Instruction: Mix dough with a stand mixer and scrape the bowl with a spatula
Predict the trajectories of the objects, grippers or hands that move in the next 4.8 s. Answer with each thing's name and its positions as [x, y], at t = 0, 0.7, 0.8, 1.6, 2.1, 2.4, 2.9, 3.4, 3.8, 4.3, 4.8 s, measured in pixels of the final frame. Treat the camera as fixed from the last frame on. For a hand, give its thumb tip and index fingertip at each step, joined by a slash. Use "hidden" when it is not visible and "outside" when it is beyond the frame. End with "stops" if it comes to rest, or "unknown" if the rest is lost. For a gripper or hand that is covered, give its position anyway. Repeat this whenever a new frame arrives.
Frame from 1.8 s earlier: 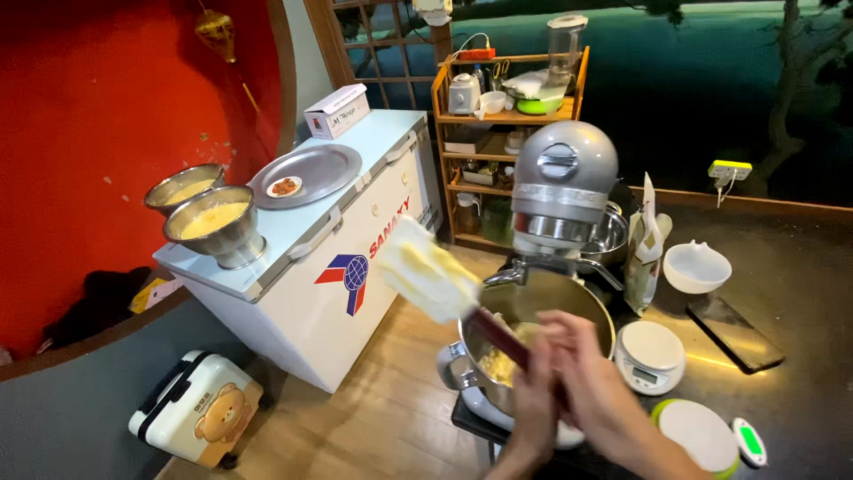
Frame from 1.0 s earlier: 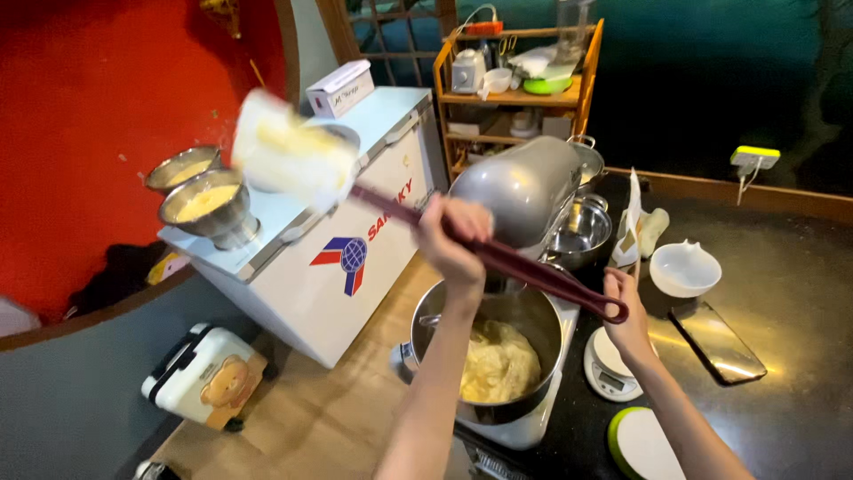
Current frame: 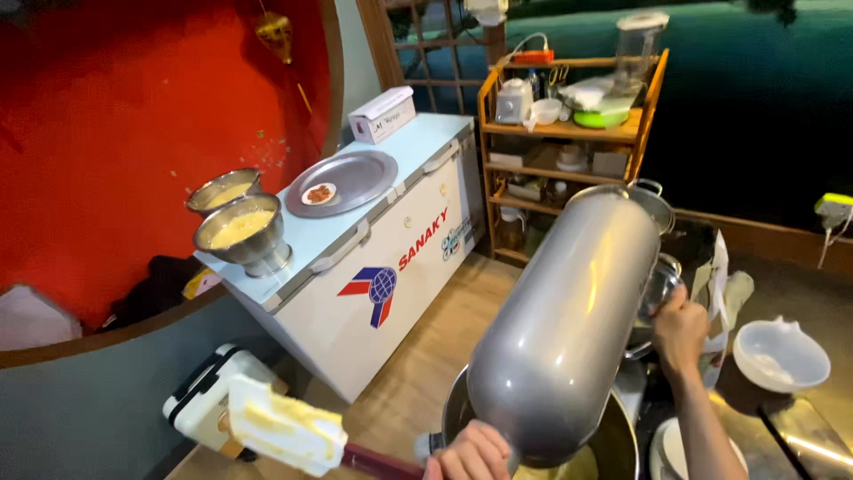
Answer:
white spatula with maroon handle: [400, 469] [410, 415] [407, 415] [404, 410] [413, 416] [414, 421] [416, 424] [418, 418] [417, 426] stops
silver tilt-head stand mixer: [566, 320] [557, 289] stops
left hand: [428, 455]/[460, 475] [414, 391]/[437, 393] [418, 395]/[439, 412] [412, 394]/[424, 418] [421, 394]/[430, 415] [425, 404]/[432, 431] [421, 401]/[430, 430] stops
right hand: [676, 279]/[645, 307] [596, 349]/[602, 343] [597, 341]/[599, 348] [587, 338]/[586, 359] [604, 366]/[594, 363] [606, 365]/[591, 371] [611, 373]/[603, 360] [621, 379]/[611, 359] [624, 369]/[628, 354] [603, 351]/[610, 347] [610, 395]/[601, 376]

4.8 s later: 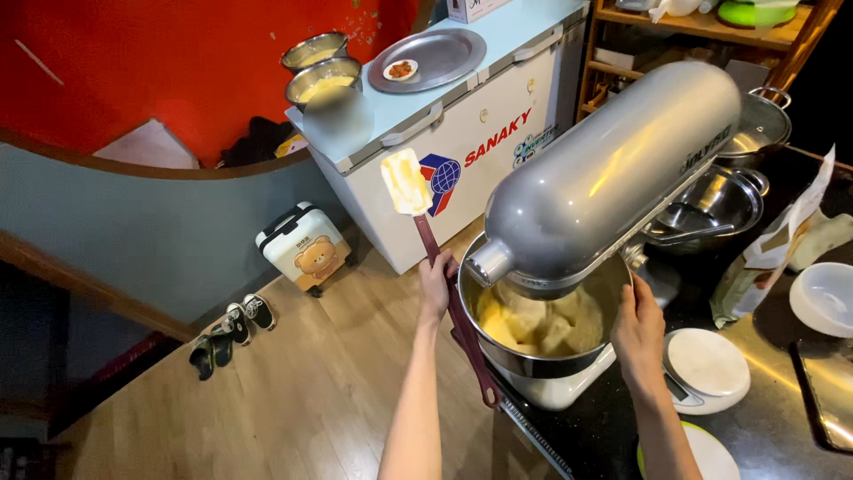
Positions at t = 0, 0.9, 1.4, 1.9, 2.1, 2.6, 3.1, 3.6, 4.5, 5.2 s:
right hand: [628, 285]/[627, 270] [629, 286]/[627, 268] [629, 286]/[627, 270] [631, 286]/[630, 270] [630, 286]/[629, 270] [631, 285]/[626, 270] [635, 251]/[636, 265] [670, 256]/[668, 260] [621, 299]/[627, 276] [620, 300]/[624, 278]

